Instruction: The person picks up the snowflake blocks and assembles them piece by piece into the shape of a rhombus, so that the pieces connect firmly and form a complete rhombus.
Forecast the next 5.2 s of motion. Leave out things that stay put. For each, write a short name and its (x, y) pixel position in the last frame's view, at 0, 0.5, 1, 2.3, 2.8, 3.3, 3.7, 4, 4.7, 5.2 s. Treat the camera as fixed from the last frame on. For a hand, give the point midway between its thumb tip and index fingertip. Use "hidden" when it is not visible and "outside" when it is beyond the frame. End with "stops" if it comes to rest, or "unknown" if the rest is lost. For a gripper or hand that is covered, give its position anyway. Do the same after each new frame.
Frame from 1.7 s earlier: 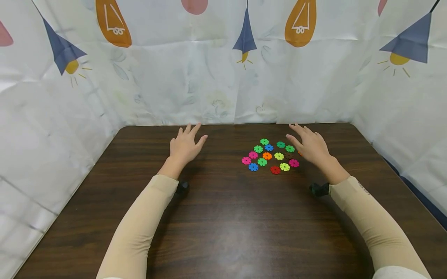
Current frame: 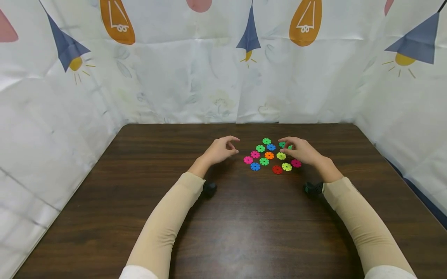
pink snowflake block: (249, 160) (249, 160) (249, 160) (249, 160) (247, 159) (243, 156) (241, 153) (239, 149) (243, 149) (246, 151)
yellow snowflake block: (281, 156) (281, 156) (281, 156) (281, 155) (282, 156) (283, 155) (283, 152) (282, 148) (269, 146) (260, 150)
left hand: (232, 146) (239, 154) (242, 159) (243, 161) (240, 159) (237, 153) (235, 148) (232, 145) (236, 146) (239, 148)
right hand: (275, 146) (274, 154) (275, 156) (274, 156) (275, 156) (277, 155) (277, 151) (277, 147) (263, 145) (255, 149)

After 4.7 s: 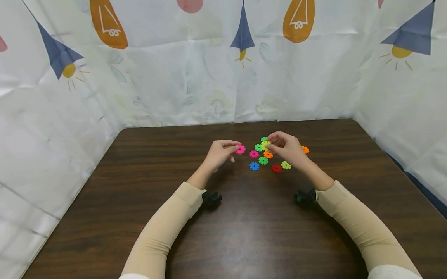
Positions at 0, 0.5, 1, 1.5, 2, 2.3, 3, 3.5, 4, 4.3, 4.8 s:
yellow snowflake block: (266, 145) (257, 150) (254, 152) (252, 153) (253, 153) (253, 152) (252, 154) (252, 153) (250, 154) stops
left hand: (234, 146) (236, 148) (237, 148) (237, 148) (239, 151) (238, 150) (238, 152) (239, 152) (238, 152) (239, 151) (237, 155)
right hand: (260, 145) (252, 149) (249, 151) (247, 154) (247, 152) (247, 153) (248, 155) (249, 154) (247, 155) stops

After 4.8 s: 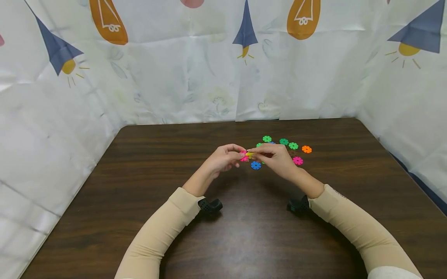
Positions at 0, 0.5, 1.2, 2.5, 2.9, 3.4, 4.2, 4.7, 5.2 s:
pink snowflake block: (244, 157) (239, 154) (235, 154) (237, 155) (236, 155) (236, 155) (237, 155) (238, 156) (240, 157)
light green snowflake block: (264, 161) (264, 161) (264, 161) (265, 160) (265, 159) (269, 159) (262, 150) (259, 149) (256, 148)
left hand: (239, 154) (233, 151) (229, 150) (231, 152) (231, 153) (231, 152) (231, 153) (233, 154) (234, 155)
right hand: (245, 155) (250, 153) (258, 160) (259, 161) (261, 161) (263, 159) (256, 148) (253, 146) (249, 146)

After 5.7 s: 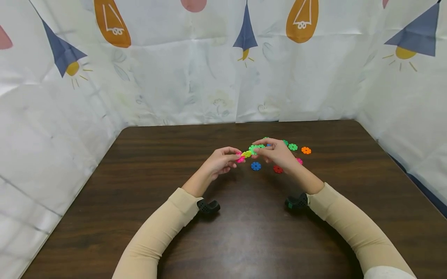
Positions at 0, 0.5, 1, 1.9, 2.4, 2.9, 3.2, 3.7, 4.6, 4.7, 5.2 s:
pink snowflake block: (240, 158) (239, 155) (241, 158) (237, 161) (237, 161) (238, 161) (238, 161) (231, 159) (224, 157) stops
light green snowflake block: (254, 150) (252, 147) (253, 148) (249, 149) (249, 149) (248, 149) (249, 150) (242, 148) (235, 146) stops
left hand: (235, 155) (233, 153) (238, 153) (240, 156) (241, 156) (239, 155) (240, 154) (233, 152) (226, 146) stops
right hand: (247, 148) (247, 145) (248, 145) (244, 146) (243, 147) (243, 147) (244, 148) (244, 149) (251, 166) stops

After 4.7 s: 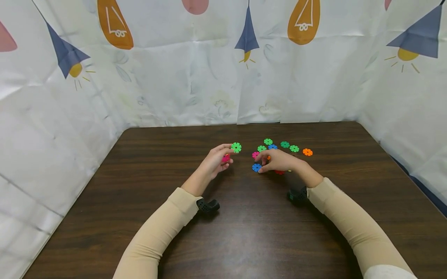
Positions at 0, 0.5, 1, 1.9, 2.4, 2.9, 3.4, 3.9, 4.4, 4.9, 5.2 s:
pink snowflake block: (226, 158) (226, 158) (227, 159) (229, 161) (227, 162) (229, 164) (231, 164) (229, 159) (230, 159) (231, 159) (234, 167)
light green snowflake block: (237, 147) (237, 148) (237, 149) (242, 155) (241, 156) (243, 157) (244, 158) (244, 157) (246, 159) stops
blue snowflake block: (257, 167) (257, 167) (258, 166) (257, 151) (252, 153) stops
left hand: (227, 148) (228, 149) (228, 149) (234, 152) (234, 152) (235, 154) (236, 155) (239, 158) (240, 161) (241, 159) (240, 156)
right hand: (252, 168) (252, 168) (254, 166) (251, 151) stops

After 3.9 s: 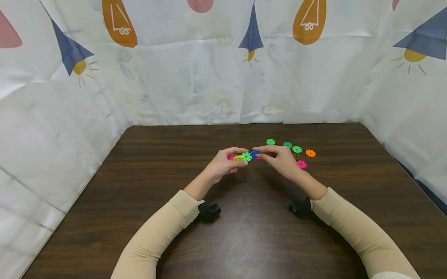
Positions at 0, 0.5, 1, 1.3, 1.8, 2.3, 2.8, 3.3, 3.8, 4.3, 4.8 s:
pink snowflake block: (231, 159) (233, 159) (233, 159) (236, 167) (234, 170) stops
blue snowflake block: (255, 154) (256, 156) (256, 155) (255, 154) (253, 153) (250, 151) (247, 149) (245, 148) (245, 149) (245, 151) (249, 153)
orange snowflake block: (274, 159) (274, 159) (274, 159) (274, 159) (274, 159) (274, 159) (274, 159) (274, 158) (274, 158) (269, 150) (262, 145)
right hand: (250, 153) (251, 157) (252, 156) (251, 154) (253, 153) (264, 151) (268, 157) (269, 158) (270, 158) (264, 149) (256, 144)

